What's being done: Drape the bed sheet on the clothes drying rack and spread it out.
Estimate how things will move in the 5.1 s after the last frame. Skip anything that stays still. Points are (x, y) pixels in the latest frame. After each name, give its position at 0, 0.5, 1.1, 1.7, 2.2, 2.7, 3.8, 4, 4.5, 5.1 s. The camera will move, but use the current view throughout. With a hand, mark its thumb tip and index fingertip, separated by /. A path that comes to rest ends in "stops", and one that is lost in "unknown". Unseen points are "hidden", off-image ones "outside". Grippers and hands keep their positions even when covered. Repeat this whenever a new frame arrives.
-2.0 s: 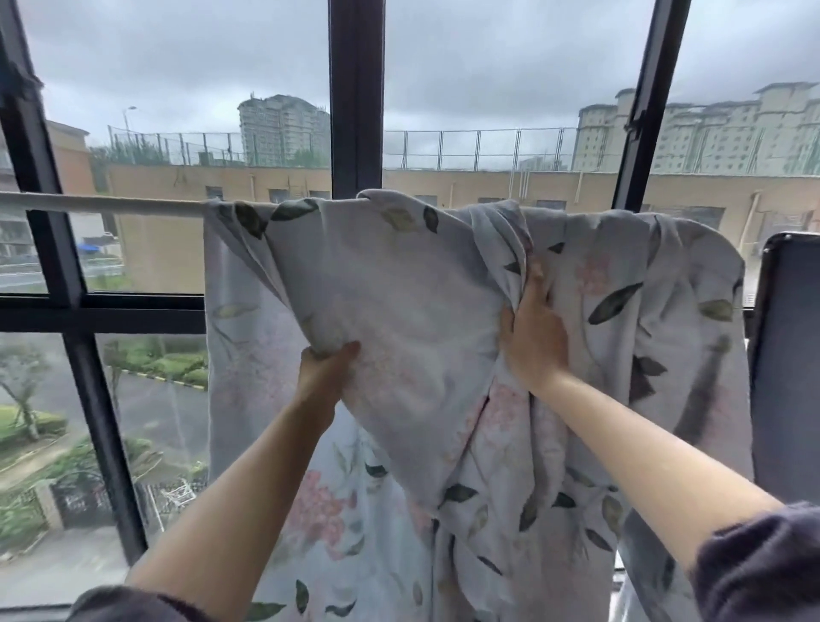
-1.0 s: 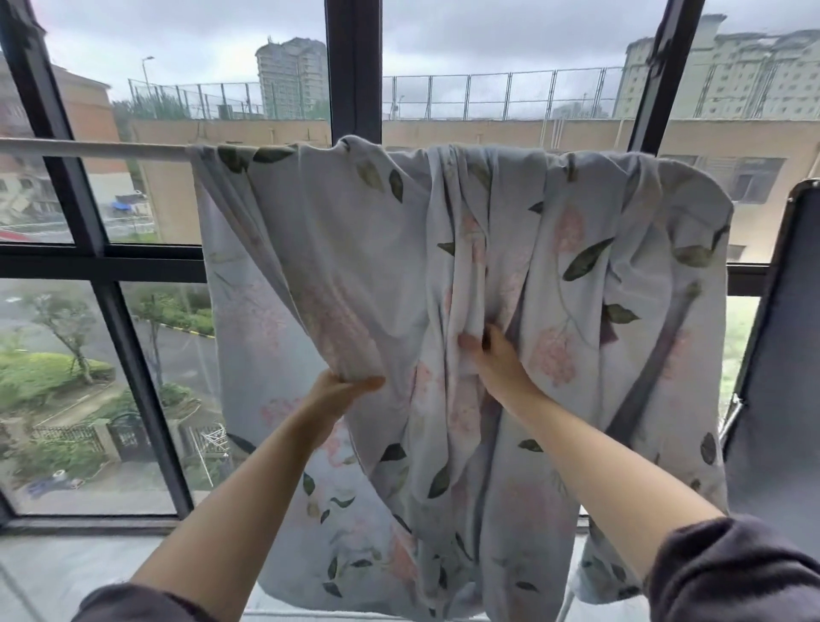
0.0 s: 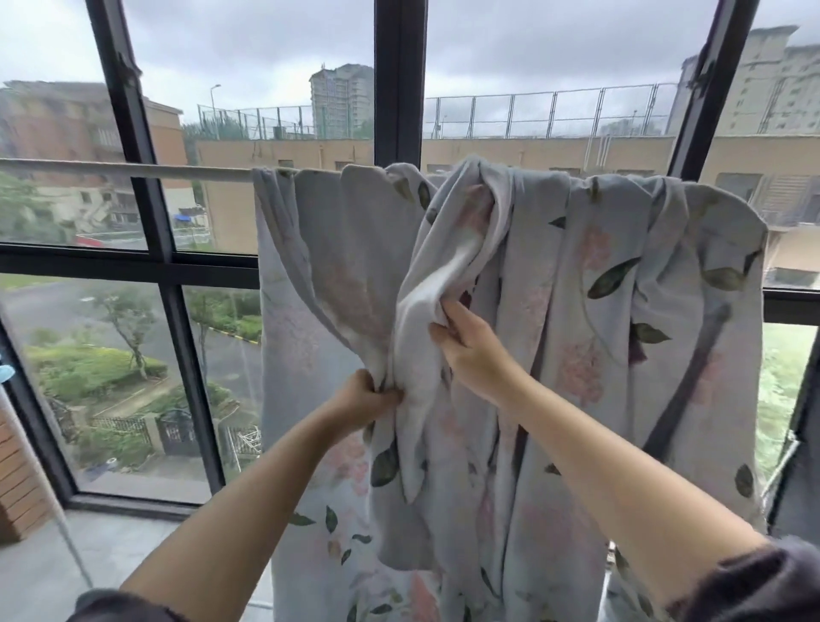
floral bed sheet: (500, 391) (448, 358) (433, 280) (451, 285) (451, 298) (498, 314) (574, 365) (561, 371) (565, 387) (564, 391)
left hand: (404, 394)/(404, 378) (296, 243)/(290, 213) (259, 94)/(252, 69) (359, 167)/(341, 177) (325, 167)/(307, 181) (259, 182)/(264, 190) (462, 325)/(460, 328) (455, 373)/(447, 376) (484, 375)/(464, 365) (463, 329)/(463, 326)
right hand: (432, 325)/(421, 322) (406, 252)/(415, 182) (429, 169)/(442, 149) (448, 163)/(452, 172) (443, 165)/(450, 180) (488, 201)/(480, 185) (631, 311)/(637, 297) (651, 361)/(649, 337) (608, 367)/(617, 369) (637, 355)/(632, 367)

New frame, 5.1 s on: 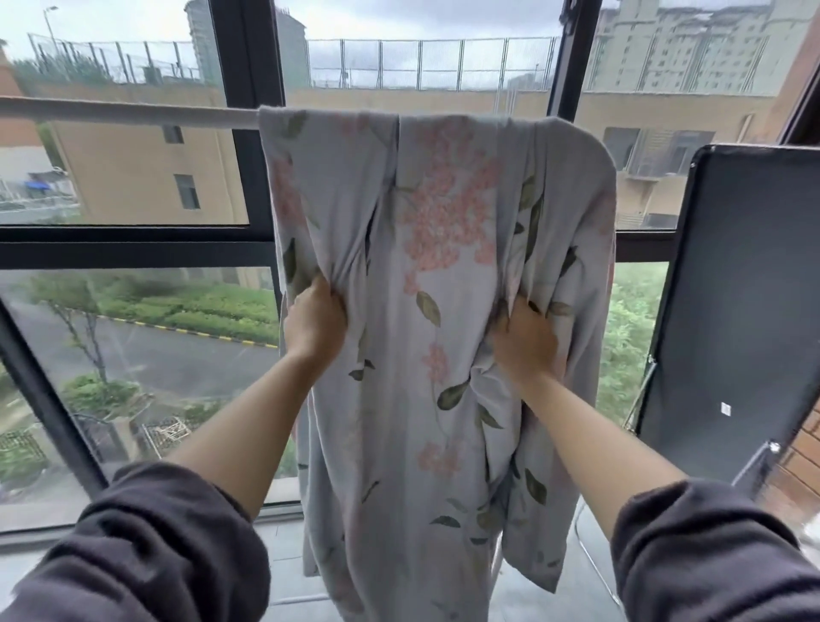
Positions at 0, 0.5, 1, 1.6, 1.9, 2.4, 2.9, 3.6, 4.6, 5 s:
floral bed sheet: (436, 353) (436, 362) (437, 366) (411, 334) (382, 324) (362, 318) (331, 306) (311, 271) (302, 257) (295, 266)
left hand: (322, 296)/(324, 293) (319, 327)/(317, 320) (304, 290)/(278, 282) (307, 229)/(310, 233) (259, 209)/(269, 230) (239, 195)/(254, 214) (223, 122)/(234, 151) (211, 72)/(227, 84) (204, 163)/(191, 189) (152, 108)/(164, 113)
right hand: (504, 307)/(502, 319) (497, 340)/(497, 346) (486, 344)/(489, 345) (354, 207)/(396, 179) (379, 200)/(380, 190) (428, 155)/(415, 167) (302, 117)/(316, 129) (288, 111)/(282, 140) (193, 18)/(184, 50) (197, 57)/(206, 89)

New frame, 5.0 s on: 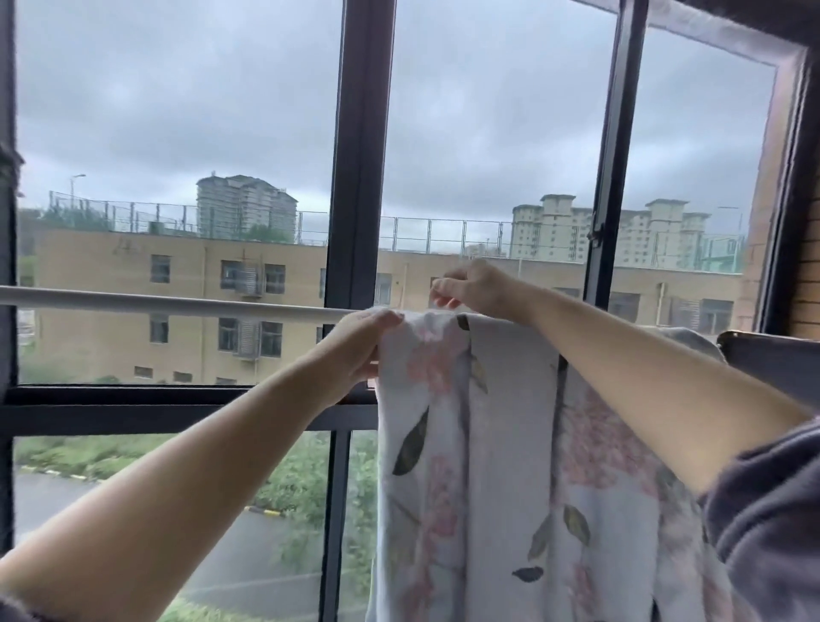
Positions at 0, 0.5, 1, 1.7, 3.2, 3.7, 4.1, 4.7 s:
floral bed sheet: (538, 475) (506, 445) (498, 433) (467, 439) (415, 456) (460, 467) (506, 457) (520, 457)
left hand: (400, 324)/(415, 330) (305, 257)/(309, 273) (281, 258)/(279, 270) (354, 301)/(328, 322) (383, 306)/(356, 326) (392, 270)/(381, 263) (470, 286)/(464, 305) (528, 306)/(514, 329)
right hand: (433, 284)/(432, 306) (450, 316)/(461, 337) (426, 299)/(435, 322) (433, 297)/(429, 311) (439, 297)/(437, 308) (552, 318)/(543, 328) (562, 308)/(555, 319) (579, 312)/(576, 325)

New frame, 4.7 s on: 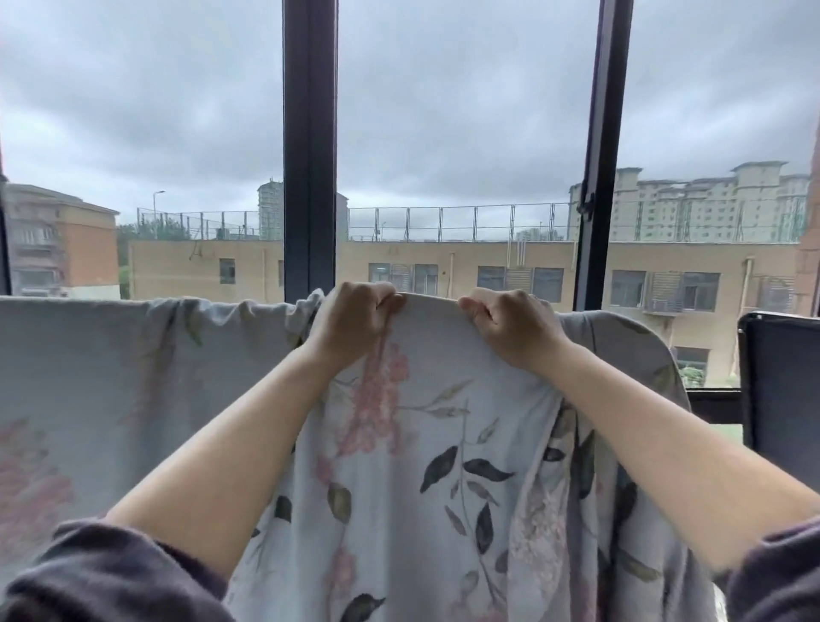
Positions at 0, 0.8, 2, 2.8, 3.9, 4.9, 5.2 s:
floral bed sheet: (378, 462) (389, 447) (367, 453) (179, 446) (80, 463) outside outside
left hand: (400, 289)/(381, 316) (384, 261)/(395, 278) (340, 274)/(329, 294) (95, 295)/(105, 318) outside outside outside
right hand: (462, 294)/(473, 309) (456, 277)/(458, 308) (483, 303)/(492, 328) (155, 288)/(185, 302) (131, 290)/(154, 305) outside outside

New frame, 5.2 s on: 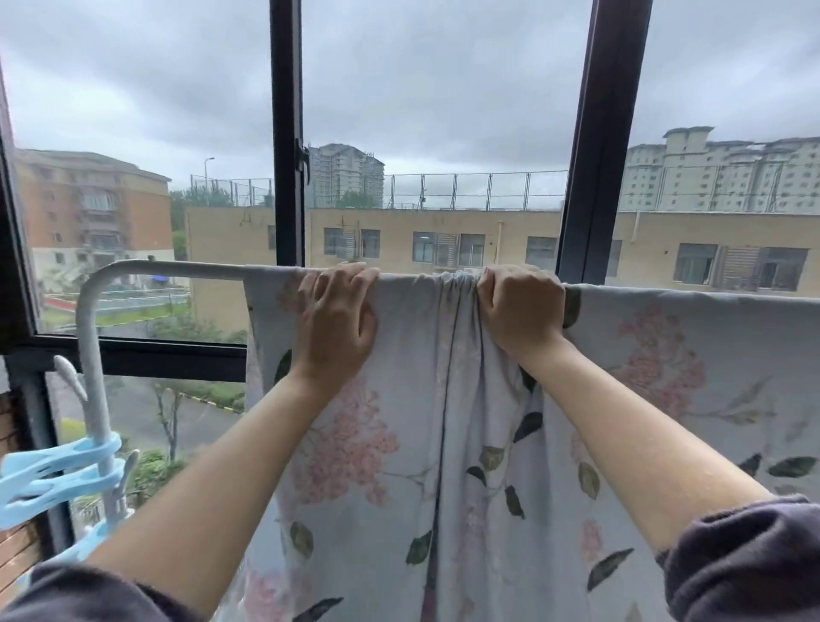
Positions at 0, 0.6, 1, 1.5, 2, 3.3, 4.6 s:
floral bed sheet: (506, 442) (495, 432) (455, 417) (483, 476) (502, 478) (456, 521) (479, 541)
left hand: (367, 304)/(369, 275) (223, 269)/(240, 277) (100, 204)/(112, 204) (102, 303)/(108, 306) (80, 289)/(110, 282) outside/(2, 224) outside
right hand: (491, 268)/(496, 295) (440, 284)/(452, 274) (369, 232)/(375, 240) (103, 470)/(162, 467) (179, 414)/(176, 415) outside outside

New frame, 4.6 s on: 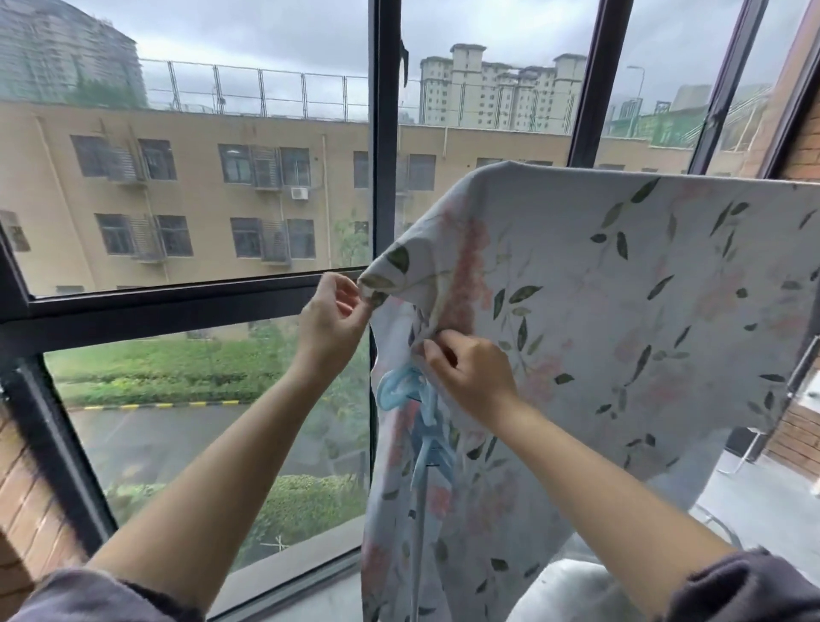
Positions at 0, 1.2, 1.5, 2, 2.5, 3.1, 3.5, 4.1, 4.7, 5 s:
floral bed sheet: (589, 359) (610, 345) (592, 351) (627, 358) (667, 351) (430, 350) (430, 350) (430, 350) (430, 350) (725, 280)
left hand: (376, 294)/(359, 296) (443, 379)/(446, 402) (420, 406)/(415, 428) (451, 358)/(438, 371) (528, 385)/(502, 348) (676, 386)/(665, 367) (676, 348)/(677, 334) (753, 328)/(762, 316) (809, 324)/(787, 318) (797, 311)/(786, 318)
right hand: (426, 339)/(445, 368) (479, 447)/(469, 453) (457, 477)/(472, 495) (477, 459)/(484, 471) (587, 420)/(585, 433) (708, 377)/(717, 390) (710, 336)/(703, 344) (784, 319)/(772, 316) outside/(817, 316) (810, 316)/(812, 307)

